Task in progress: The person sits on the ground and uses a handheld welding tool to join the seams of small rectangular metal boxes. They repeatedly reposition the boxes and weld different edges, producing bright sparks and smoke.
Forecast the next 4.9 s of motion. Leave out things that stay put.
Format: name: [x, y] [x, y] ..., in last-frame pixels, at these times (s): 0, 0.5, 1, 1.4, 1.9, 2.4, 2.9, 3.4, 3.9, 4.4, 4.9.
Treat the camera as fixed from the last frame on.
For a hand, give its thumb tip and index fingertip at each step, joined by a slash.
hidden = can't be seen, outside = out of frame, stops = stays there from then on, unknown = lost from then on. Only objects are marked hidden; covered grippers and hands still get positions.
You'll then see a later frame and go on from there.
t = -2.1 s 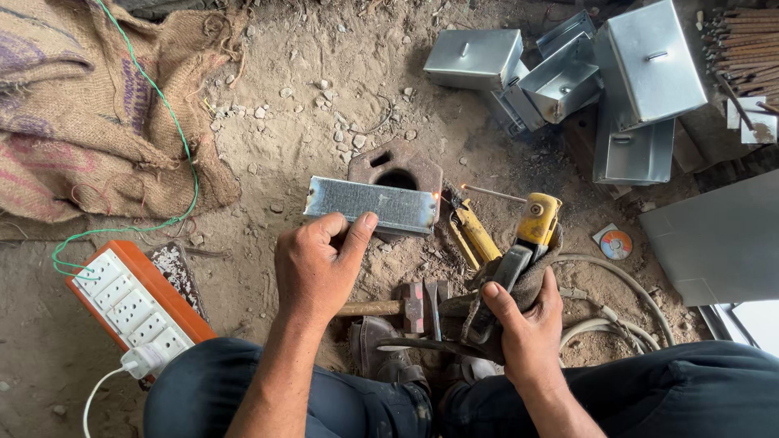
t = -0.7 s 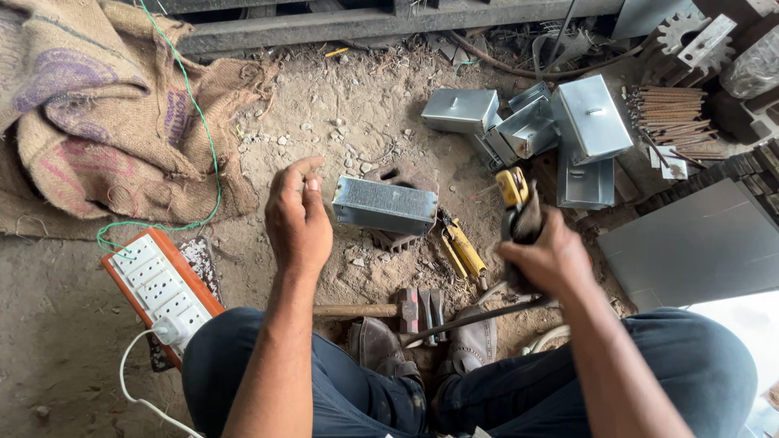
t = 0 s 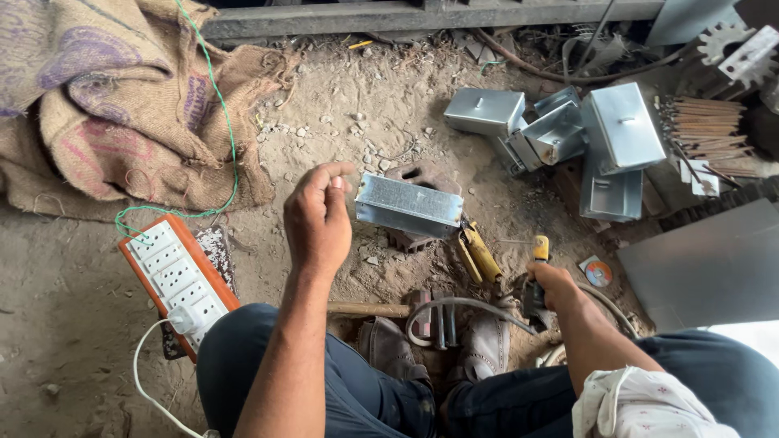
yellow and black welding electrode holder: [536, 282] [517, 286] [504, 291] stops
small open rectangular metal box: [408, 207] [403, 208] [405, 207] [399, 207] [415, 197] [399, 112] [356, 135] stops
left hand: [336, 178]/[351, 172] [343, 177]/[358, 169] [361, 176]/[365, 168] [357, 174]/[363, 166] [355, 175]/[359, 170] [348, 174]/[353, 165] [363, 181]/[374, 158] [358, 393]/[360, 379] outside outside outside
right hand: [526, 266]/[528, 272] [526, 277]/[531, 278] [529, 191]/[541, 162] [423, 231]/[423, 197] [442, 155]/[435, 161] [435, 119]/[436, 110] [524, 220]/[522, 198] [503, 227]/[495, 206] [479, 198]/[482, 183] [487, 181]/[501, 184] [490, 191]/[493, 175]

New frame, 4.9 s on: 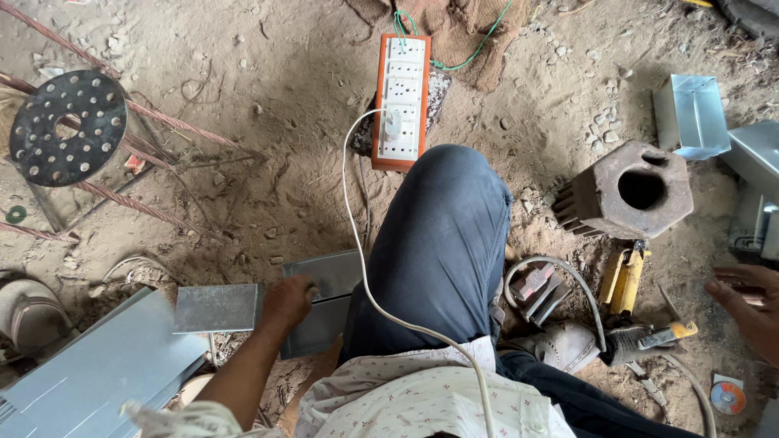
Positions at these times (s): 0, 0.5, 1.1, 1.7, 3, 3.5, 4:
small rectangular galvanized metal box: [324, 275] [320, 270] [284, 247] [254, 186] [656, 233] [689, 234] [689, 234]
left hand: [320, 294]/[316, 289] [311, 299]/[319, 295] [307, 273]/[293, 270] [251, 194]/[234, 193] [646, 209]/[650, 204] [604, 85]/[608, 86] [622, 403]/[608, 413]
right hand: [704, 283]/[716, 275] [712, 294]/[722, 278] [703, 280]/[726, 265] [718, 311]/[729, 291] outside outside outside

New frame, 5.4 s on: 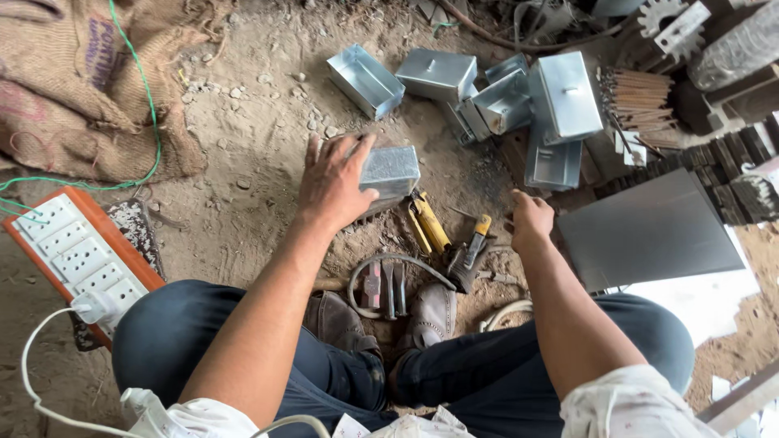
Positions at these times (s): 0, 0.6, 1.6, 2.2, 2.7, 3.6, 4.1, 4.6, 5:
yellow and black welding electrode holder: [470, 253] [470, 248] [490, 232] [492, 196] [504, 182] [500, 157] [546, 184] [499, 188] [496, 183]
left hand: [372, 198]/[368, 134] [355, 177]/[365, 139] [439, 218]/[444, 190] [478, 236]/[467, 202] [463, 237]/[463, 218] [447, 228]/[464, 199] [472, 249]/[487, 219] [359, 212]/[363, 199] [364, 191]/[368, 139]
right hand: [515, 189]/[516, 197] [478, 233]/[493, 251] [495, 214]/[496, 227] [488, 199]/[493, 203] [490, 217]/[489, 205] [518, 198]/[547, 157] [471, 220]/[494, 189] [450, 215]/[481, 199] [451, 223]/[483, 199]

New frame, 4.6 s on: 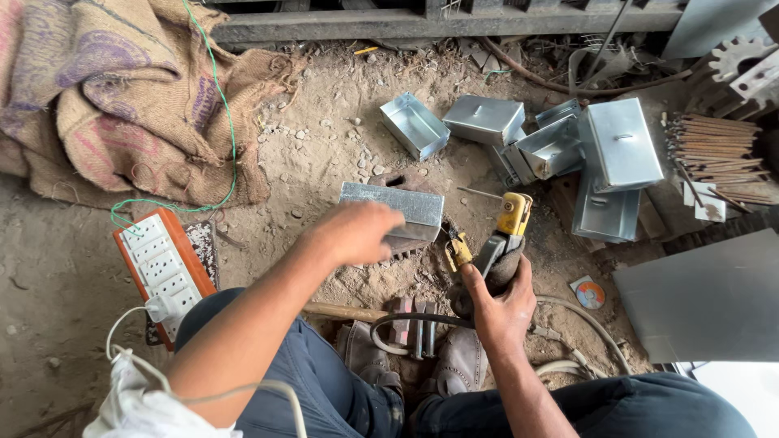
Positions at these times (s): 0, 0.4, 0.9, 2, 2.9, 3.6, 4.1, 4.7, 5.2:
yellow and black welding electrode holder: [499, 249] [497, 252] [507, 241] [513, 265] [486, 253] [488, 254] [480, 255] [486, 253] [492, 252]
small rectangular galvanized metal box: [392, 211] [405, 208] [410, 203] [403, 210] stops
left hand: [382, 254]/[389, 242] [391, 234]/[400, 187] [388, 220]/[400, 179] [374, 222]/[396, 186] [388, 222]/[392, 185] stops
right hand: [467, 267]/[504, 253] [468, 274]/[507, 253] [475, 266]/[513, 247] [481, 289]/[519, 271] [460, 275]/[494, 257] [459, 278]/[493, 260] [456, 280]/[492, 259] [458, 274]/[490, 255] [461, 274]/[494, 255]

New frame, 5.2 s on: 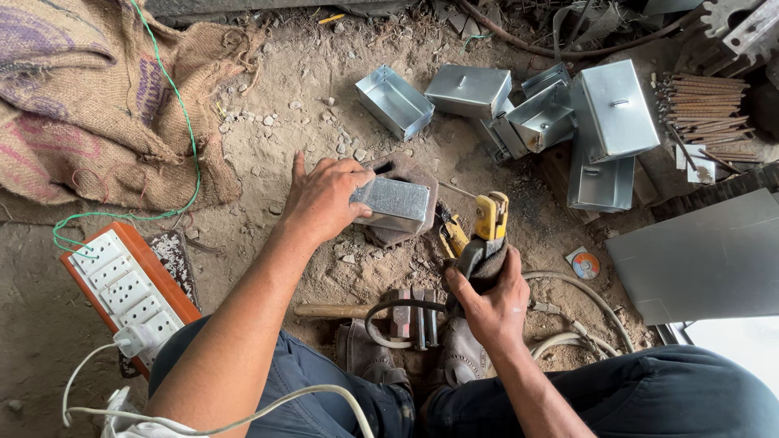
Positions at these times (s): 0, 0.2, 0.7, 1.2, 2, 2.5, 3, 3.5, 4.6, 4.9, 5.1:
yellow and black welding electrode holder: [482, 246] [471, 249] [480, 245] [481, 246] [482, 246] [475, 248] [477, 245] [473, 247] [484, 257] [481, 261] [483, 263]
right hand: [450, 272]/[485, 248] [447, 275]/[479, 252] [450, 272]/[483, 249] [448, 273]/[481, 250] [450, 272]/[483, 250] [449, 274]/[478, 248] [448, 273]/[477, 253] [444, 272]/[473, 256] [453, 283]/[482, 266] [452, 289]/[481, 273] [454, 293]/[482, 275]

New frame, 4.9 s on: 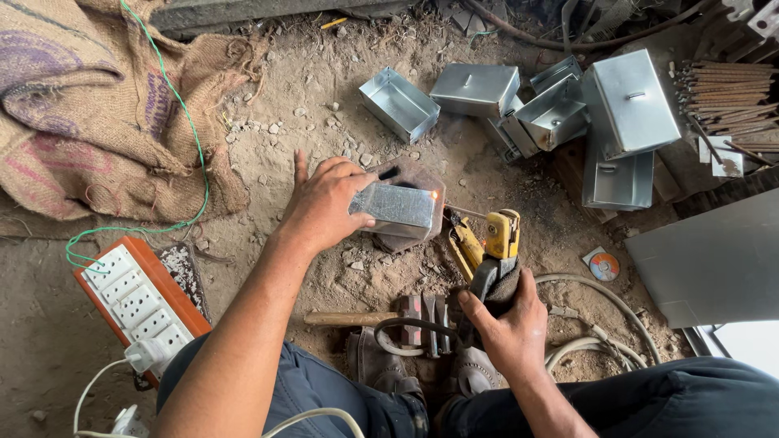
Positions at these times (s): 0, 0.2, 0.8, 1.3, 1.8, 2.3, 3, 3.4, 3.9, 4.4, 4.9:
right hand: [463, 294]/[493, 277] [466, 298]/[495, 280] [461, 299]/[490, 281] [461, 299]/[492, 279] [474, 295]/[505, 277] [471, 305]/[501, 286] [465, 311]/[495, 290] [465, 309]/[494, 289] [462, 293]/[492, 277] stops

